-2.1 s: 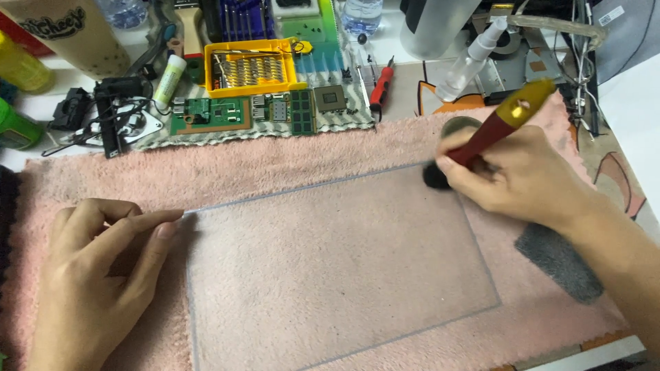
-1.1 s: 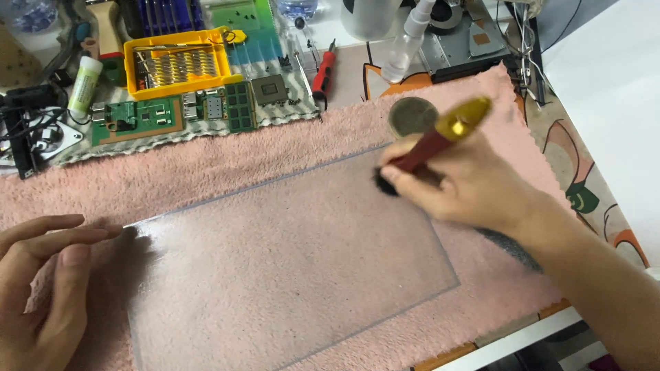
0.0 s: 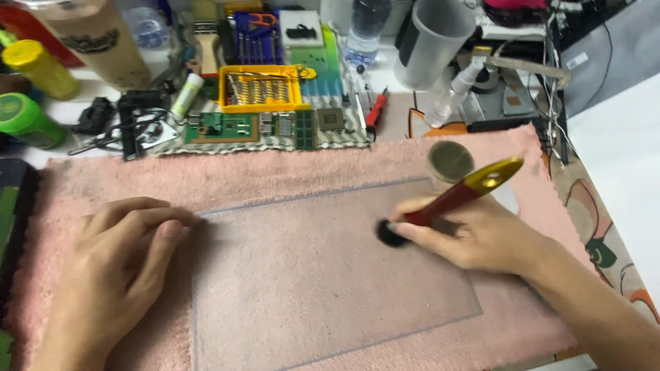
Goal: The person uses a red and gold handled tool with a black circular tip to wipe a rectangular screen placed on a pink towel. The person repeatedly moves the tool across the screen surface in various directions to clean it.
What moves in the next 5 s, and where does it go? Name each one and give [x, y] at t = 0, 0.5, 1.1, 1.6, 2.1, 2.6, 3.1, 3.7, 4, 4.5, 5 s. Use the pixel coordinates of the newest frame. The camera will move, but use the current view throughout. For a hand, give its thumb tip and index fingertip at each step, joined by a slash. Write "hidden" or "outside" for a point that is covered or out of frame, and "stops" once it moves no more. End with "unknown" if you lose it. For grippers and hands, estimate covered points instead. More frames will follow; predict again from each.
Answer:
red and gold handled brush: [451, 199] [430, 190] [415, 188] [381, 171] [367, 184] [351, 197] [345, 186] [321, 203] [307, 195] [290, 198] [271, 204]
left hand: [177, 227]/[193, 220] [182, 227]/[196, 220] [182, 226]/[195, 217] [182, 225]/[193, 215] [179, 224]/[192, 213] [181, 224]/[192, 215] [185, 222]/[195, 215] [176, 238]/[200, 215] [176, 233]/[198, 214] [168, 234]/[200, 210] [216, 222]/[215, 203]
right hand: [407, 230]/[392, 224] [393, 216]/[385, 206] [371, 215]/[365, 214] [353, 215]/[347, 211] [339, 231]/[333, 225] [312, 235]/[310, 235] [313, 231]/[308, 225] [284, 241]/[278, 231] [273, 234]/[268, 224] [264, 234]/[268, 235] [239, 229]/[231, 230]

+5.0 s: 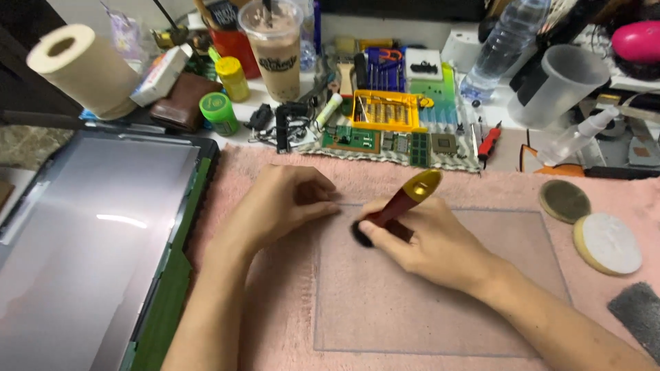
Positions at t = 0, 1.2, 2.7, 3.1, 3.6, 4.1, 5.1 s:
red and gold handled brush: [396, 207] [366, 206] [402, 243] [440, 242] [435, 234] [428, 261] [506, 228]
left hand: [338, 216]/[339, 200] [332, 209]/[331, 194] stops
right hand: [367, 223]/[358, 222] [337, 236]/[333, 234] [372, 275]/[358, 269] [401, 276]/[387, 272] [409, 265]/[400, 265] [423, 280]/[426, 290] [464, 265]/[453, 268]

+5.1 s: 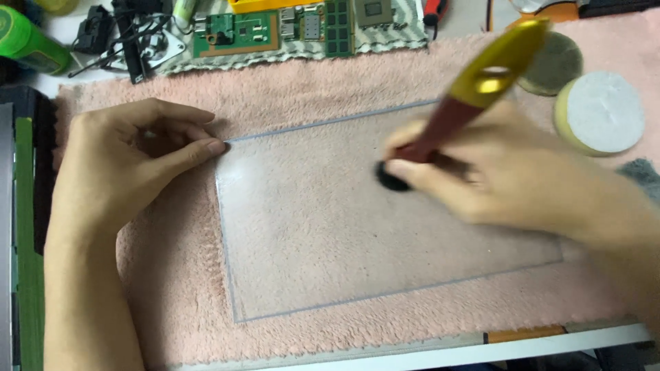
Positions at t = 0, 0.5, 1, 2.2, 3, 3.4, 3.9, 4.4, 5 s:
red and gold handled brush: [451, 115] [460, 166] [530, 164] [628, 136] [638, 172] [653, 186] [579, 213] [558, 231] [506, 207]
left hand: [221, 149]/[213, 121] [218, 150]/[209, 122] [212, 143]/[203, 115] [205, 157]/[203, 130] [208, 143]/[203, 113] [214, 145]/[209, 115] [217, 146]/[216, 122] stops
right hand: [396, 180]/[387, 185] [409, 202]/[392, 198] [457, 207]/[434, 206] [554, 176]/[522, 174] [558, 210]/[533, 217] [556, 219]/[534, 209] [507, 237]/[481, 226] [497, 257]/[477, 244] [455, 232]/[439, 213]

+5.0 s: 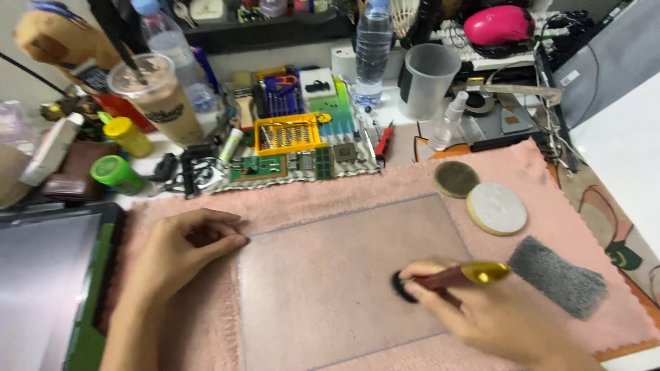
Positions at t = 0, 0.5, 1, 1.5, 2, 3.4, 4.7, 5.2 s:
red and gold handled brush: [449, 277] [421, 292] [408, 288] [389, 279] [364, 296] [330, 290] [277, 264] [264, 310]
left hand: [243, 244]/[243, 225] [245, 245]/[243, 224] [245, 243]/[245, 224] [246, 242]/[244, 223] [245, 242]/[244, 223] [253, 239]/[243, 222] [252, 236]/[240, 222] [243, 238]/[231, 236]
right hand: [417, 299]/[406, 286] [396, 319]/[383, 314] [386, 321]/[393, 332] [369, 305]/[378, 316] [346, 323]/[344, 325] [304, 345]/[301, 340] [256, 321]/[249, 316] [241, 336]/[237, 336]

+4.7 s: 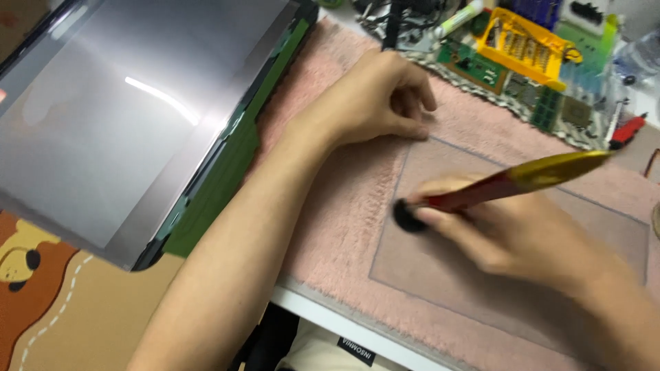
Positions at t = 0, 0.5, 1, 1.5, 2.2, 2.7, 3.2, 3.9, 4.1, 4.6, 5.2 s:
red and gold handled brush: [492, 187] [452, 223] [474, 147] [463, 104] [505, 95] [528, 109] [507, 151] [481, 210] [499, 194] [486, 287] [506, 277]
left hand: [431, 136]/[431, 113] [421, 131]/[412, 122] [422, 125]/[410, 122] [415, 119]/[407, 119] [418, 120]/[406, 118] [428, 132]/[421, 129] [424, 133]/[421, 130] stops
right hand: [426, 227]/[407, 215] [421, 234]/[402, 228] [453, 184]/[436, 193] [438, 148]/[418, 147] [455, 139]/[429, 134] [474, 162]/[451, 158] [462, 183]/[440, 172] [447, 217]/[431, 219] [460, 216]/[440, 208] [446, 278]/[425, 280] [464, 279]/[438, 272]

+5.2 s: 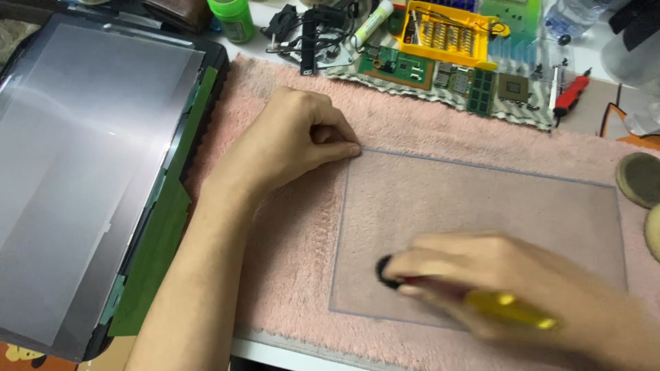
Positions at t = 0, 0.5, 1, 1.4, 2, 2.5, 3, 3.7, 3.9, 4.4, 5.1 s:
red and gold handled brush: [456, 294] [455, 314] [524, 229] [510, 182] [477, 175] [479, 123] [487, 136] [502, 155] [524, 143] [503, 198] [584, 229]
left hand: [358, 154]/[356, 146] [359, 154]/[357, 147] [359, 155]/[358, 149] [361, 156]/[358, 148] [360, 150]/[359, 146] [361, 151]/[360, 144] [357, 151]/[361, 138] [361, 151]/[360, 144] [361, 151]/[361, 144] [384, 223]/[396, 167] [375, 167]/[379, 132]
right hand: [414, 304]/[391, 299] [404, 315]/[395, 318] [456, 267]/[429, 259] [450, 235]/[421, 224] [439, 217]/[415, 205] [440, 165]/[423, 157] [437, 169]/[419, 163] [443, 188]/[431, 187] [462, 186]/[455, 183] [457, 229]/[434, 223] [497, 226]/[494, 207]

